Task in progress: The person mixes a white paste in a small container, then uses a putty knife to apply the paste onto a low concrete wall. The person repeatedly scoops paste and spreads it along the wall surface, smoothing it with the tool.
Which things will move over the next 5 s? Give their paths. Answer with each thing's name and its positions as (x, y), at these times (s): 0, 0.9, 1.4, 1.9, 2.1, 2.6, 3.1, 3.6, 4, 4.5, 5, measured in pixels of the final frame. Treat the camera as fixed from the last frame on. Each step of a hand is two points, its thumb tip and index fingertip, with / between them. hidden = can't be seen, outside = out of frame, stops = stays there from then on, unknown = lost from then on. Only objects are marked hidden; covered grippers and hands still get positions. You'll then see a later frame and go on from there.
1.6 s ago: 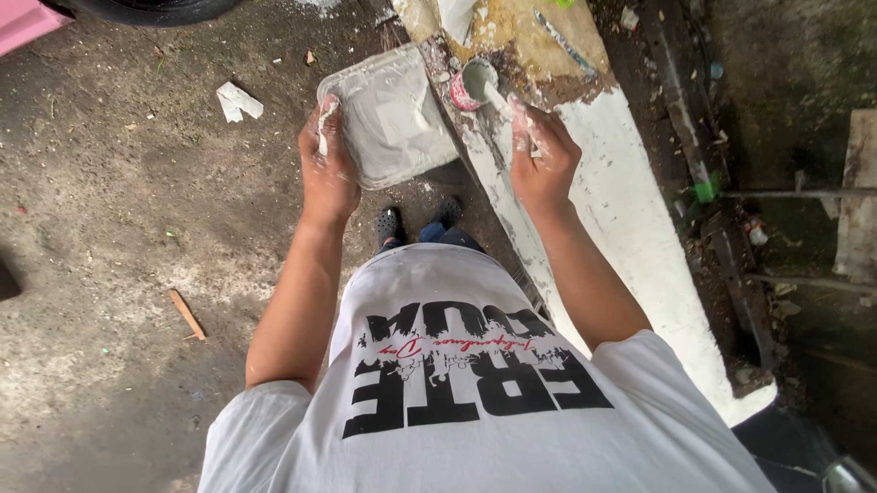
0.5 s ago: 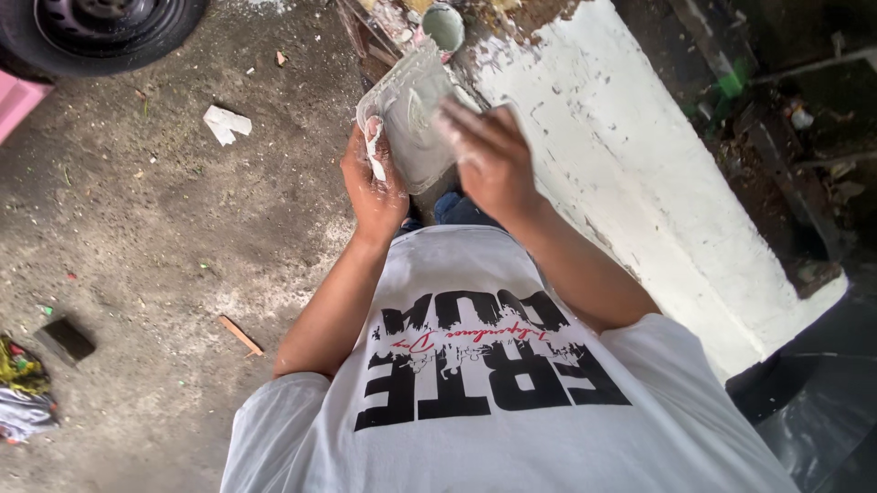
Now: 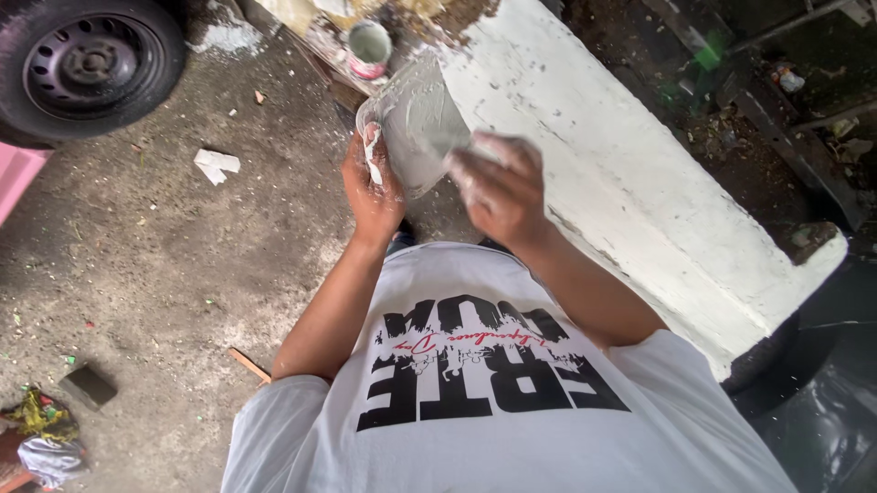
square plastic putty tray: (414, 123) (603, 202) (565, 221) (561, 223) (554, 229) (550, 200) (533, 201) (468, 260) (500, 283) (503, 283) (496, 287)
flat putty knife: (444, 148) (615, 223) (600, 263) (605, 197) (596, 188) (565, 213) (546, 182) (568, 216) (557, 209) (571, 224) (549, 216)
left hand: (380, 136)/(388, 115) (583, 215)/(575, 190) (546, 230)/(538, 213) (542, 229)/(535, 208) (527, 219)/(522, 206) (551, 221)/(542, 198) (526, 225)/(517, 199) (449, 274)/(452, 267) (481, 303)/(478, 287) (482, 301)/(482, 287) (474, 306)/(475, 289)
right hand: (465, 167)/(449, 151) (625, 230)/(618, 220) (606, 257)/(605, 253) (618, 207)/(615, 195) (614, 179)/(609, 170) (585, 207)/(583, 193) (567, 183)/(564, 173) (584, 220)/(572, 215) (561, 214)/(549, 215) (578, 224)/(563, 228) (564, 221)/(541, 223)

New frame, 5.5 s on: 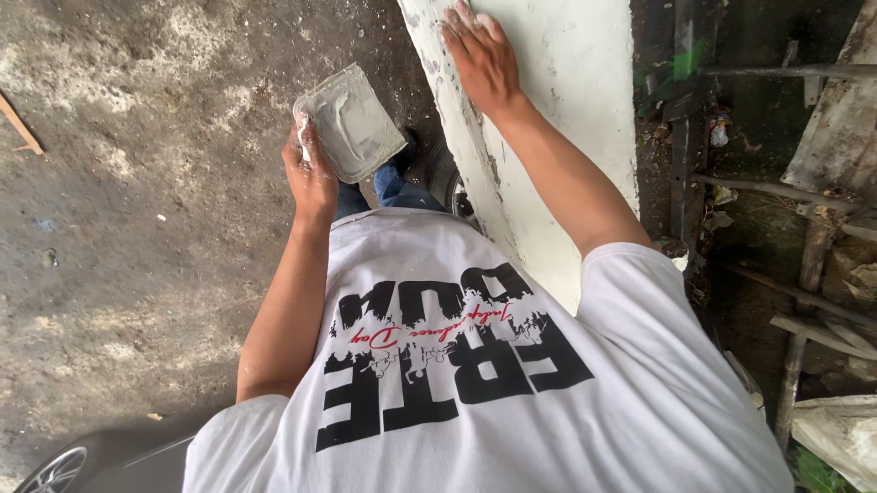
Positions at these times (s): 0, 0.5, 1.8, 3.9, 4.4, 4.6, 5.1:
square plastic putty tray: (351, 125) (345, 115) (342, 125) (334, 117) (349, 92) (356, 94) (367, 104)
flat putty knife: (460, 16) (487, 126) hidden (476, 72) (472, 26) (484, 71) (509, 165)
left hand: (307, 126)/(322, 112) (300, 116)/(321, 106) (295, 128)/(318, 120) (284, 124)/(310, 117) (294, 92)/(319, 81) (300, 95)/(325, 91) (315, 106)/(333, 97)
right hand: (472, 46)/(448, 29) (503, 134)/(479, 124) unknown

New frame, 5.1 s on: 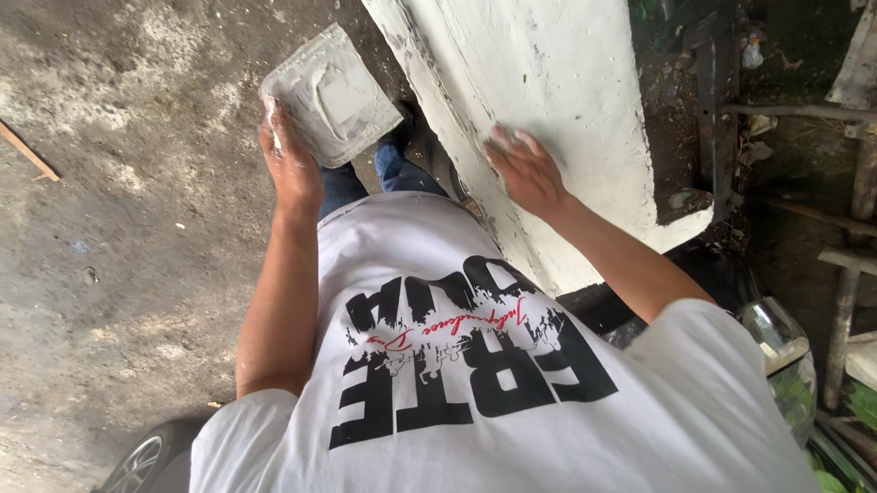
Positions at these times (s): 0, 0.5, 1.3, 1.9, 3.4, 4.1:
square plastic putty tray: (333, 96) (341, 115) (334, 118) (336, 119) (395, 182) (447, 206)
flat putty knife: (499, 137) (462, 93) (396, 13) (479, 73) (522, 172) (492, 192)
left hand: (278, 108)/(296, 94) (288, 137)/(309, 117) (277, 132)/(297, 115) (279, 127)/(299, 111) (353, 202)/(353, 186) (402, 206)/(420, 188)
right hand: (511, 164)/(484, 144) (417, 6)/(406, 3) (429, 29)/(388, 8) (489, 102)/(469, 81) (540, 188)/(528, 172) (510, 193)/(512, 177)

